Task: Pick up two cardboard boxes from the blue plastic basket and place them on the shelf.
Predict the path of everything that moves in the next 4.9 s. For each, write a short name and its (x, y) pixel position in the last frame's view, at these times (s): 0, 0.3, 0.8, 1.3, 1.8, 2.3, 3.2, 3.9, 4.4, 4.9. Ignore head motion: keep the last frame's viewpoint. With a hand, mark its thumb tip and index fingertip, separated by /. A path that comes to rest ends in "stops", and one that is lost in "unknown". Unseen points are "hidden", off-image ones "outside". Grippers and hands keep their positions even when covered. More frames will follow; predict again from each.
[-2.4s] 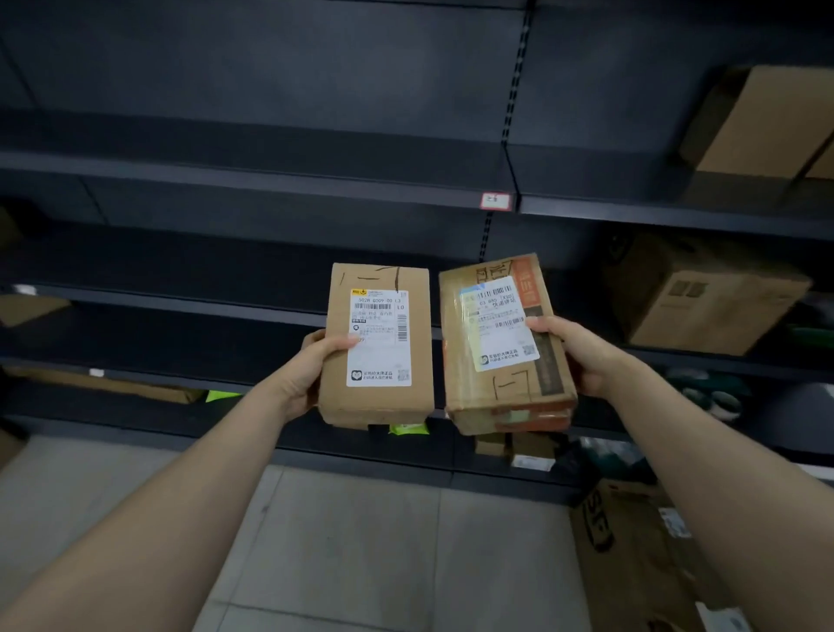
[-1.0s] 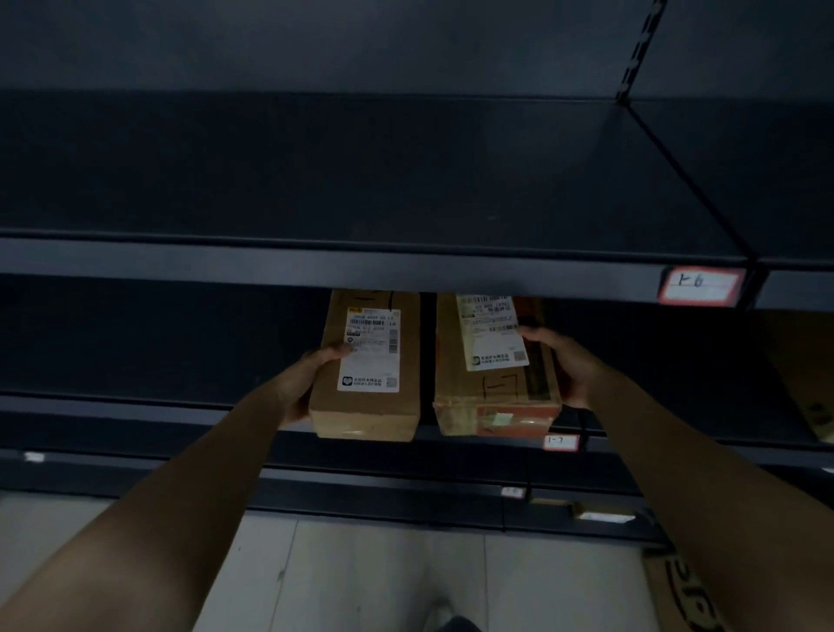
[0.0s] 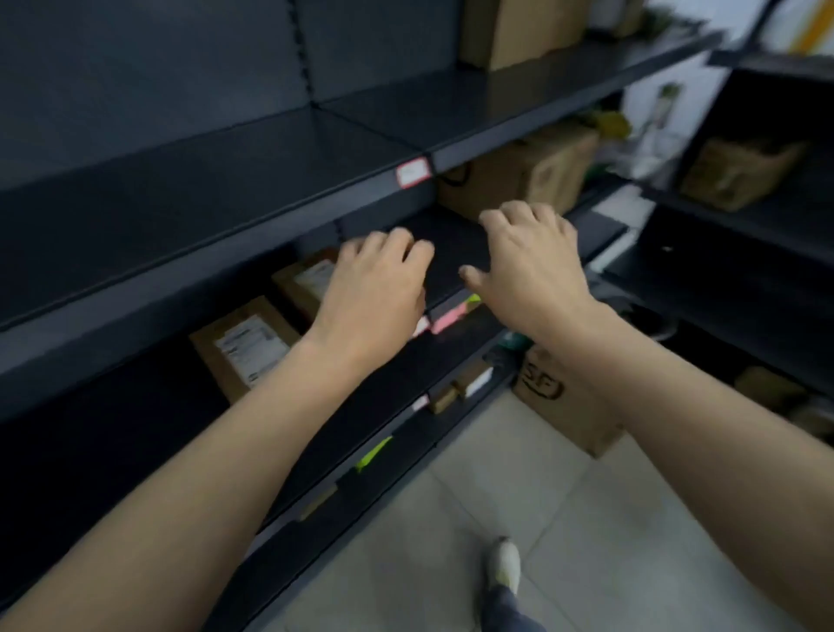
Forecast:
left hand: (415, 285)/(419, 249) (764, 250)/(805, 173) unknown
right hand: (459, 264)/(483, 224) outside unknown

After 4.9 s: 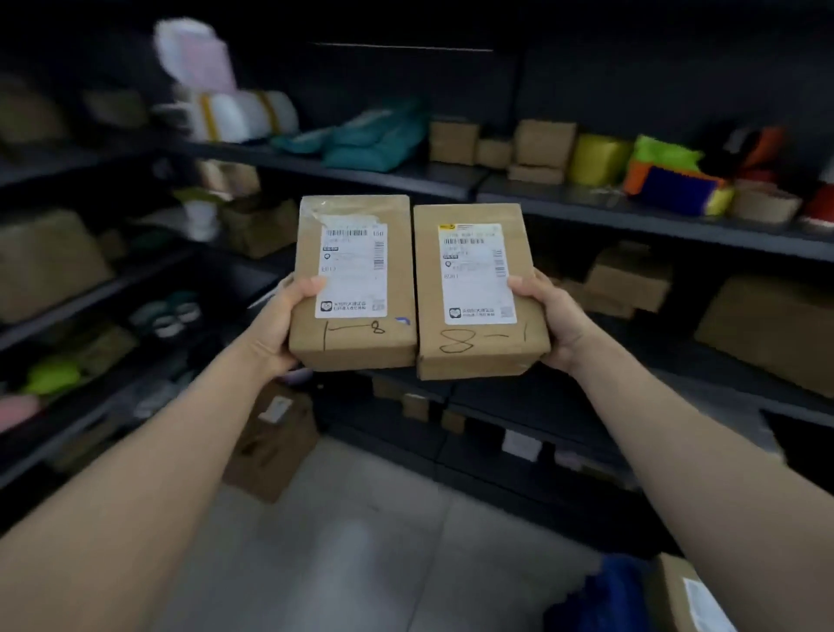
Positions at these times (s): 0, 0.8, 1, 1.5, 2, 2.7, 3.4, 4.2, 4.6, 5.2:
cardboard box marked 1-8 with blue spot: (354, 280) outside outside hidden outside outside outside outside outside hidden
cardboard box marked 8-1 with yellow-corner label: (478, 288) outside outside outside outside outside outside outside outside hidden
left hand: (328, 283)/(327, 279) outside outside unknown
right hand: (501, 285)/(507, 268) outside outside outside outside outside outside outside outside outside

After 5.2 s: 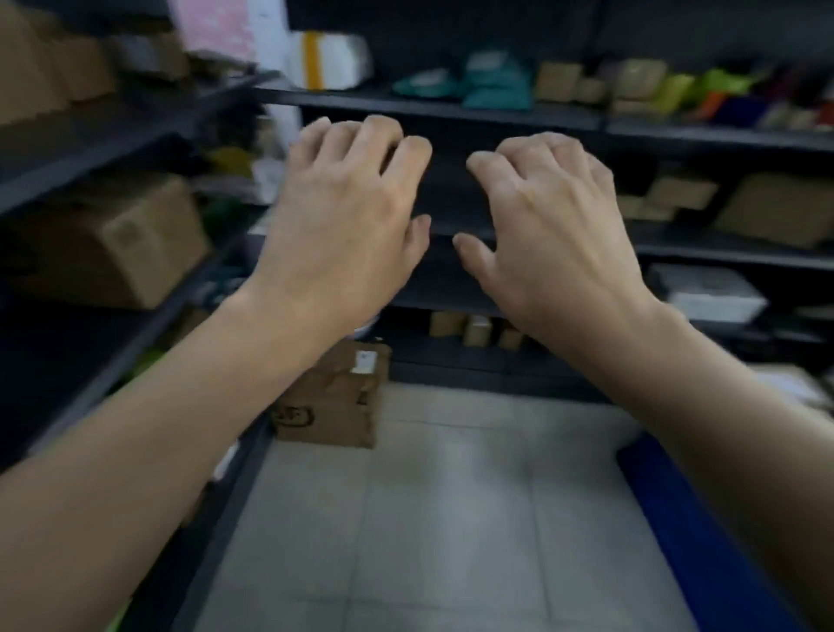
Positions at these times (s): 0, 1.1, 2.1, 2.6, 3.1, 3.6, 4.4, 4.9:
long cardboard box with printed barcode: hidden outside outside outside outside outside outside (805, 222)
left hand: (418, 218)/(410, 151) outside outside outside outside outside outside (805, 216)/(760, 224)
right hand: (459, 231)/(480, 161) outside outside outside outside outside outside outside

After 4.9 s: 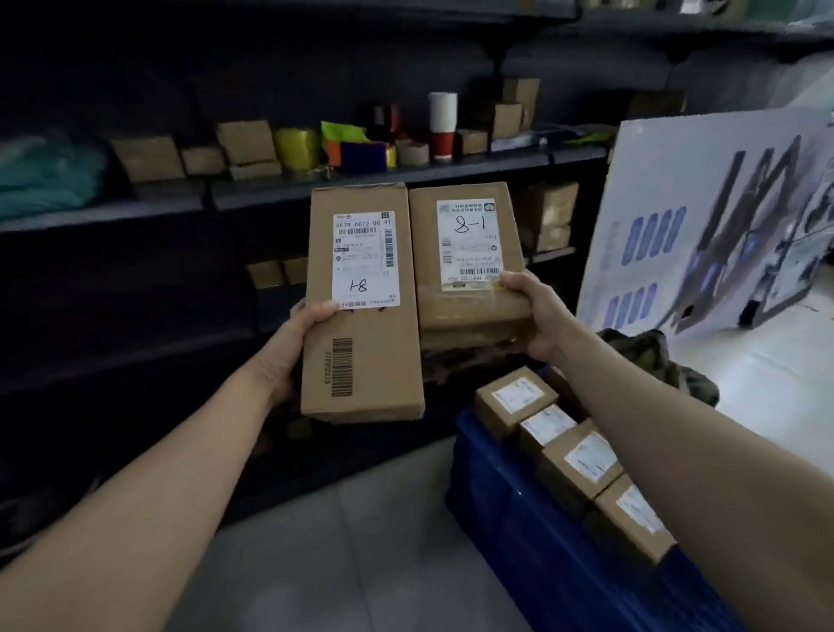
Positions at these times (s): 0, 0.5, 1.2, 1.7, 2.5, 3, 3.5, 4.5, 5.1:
long cardboard box with printed barcode: (362, 302) outside hidden hidden hidden hidden hidden hidden hidden
tape-wrapped cardboard box marked 8-1: (469, 265) (21, 307) hidden hidden hidden hidden hidden hidden hidden
left hand: (338, 305)/(341, 307) outside unknown
right hand: (497, 278)/(493, 273) (62, 304)/(69, 299) unknown

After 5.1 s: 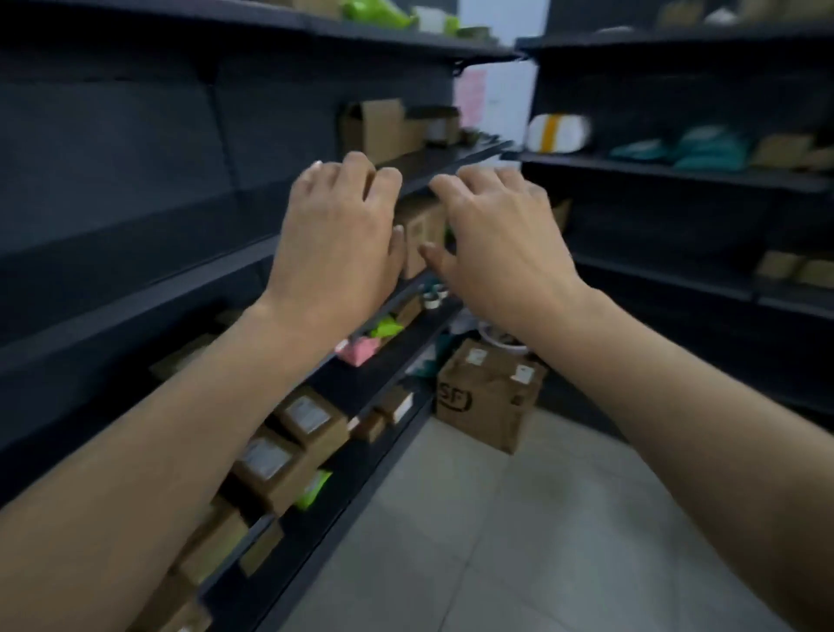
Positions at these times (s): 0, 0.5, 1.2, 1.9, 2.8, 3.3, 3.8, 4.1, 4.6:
left hand: (396, 228)/(388, 177) outside outside outside outside outside outside outside outside
right hand: (419, 239)/(432, 171) outside outside outside outside outside outside outside outside

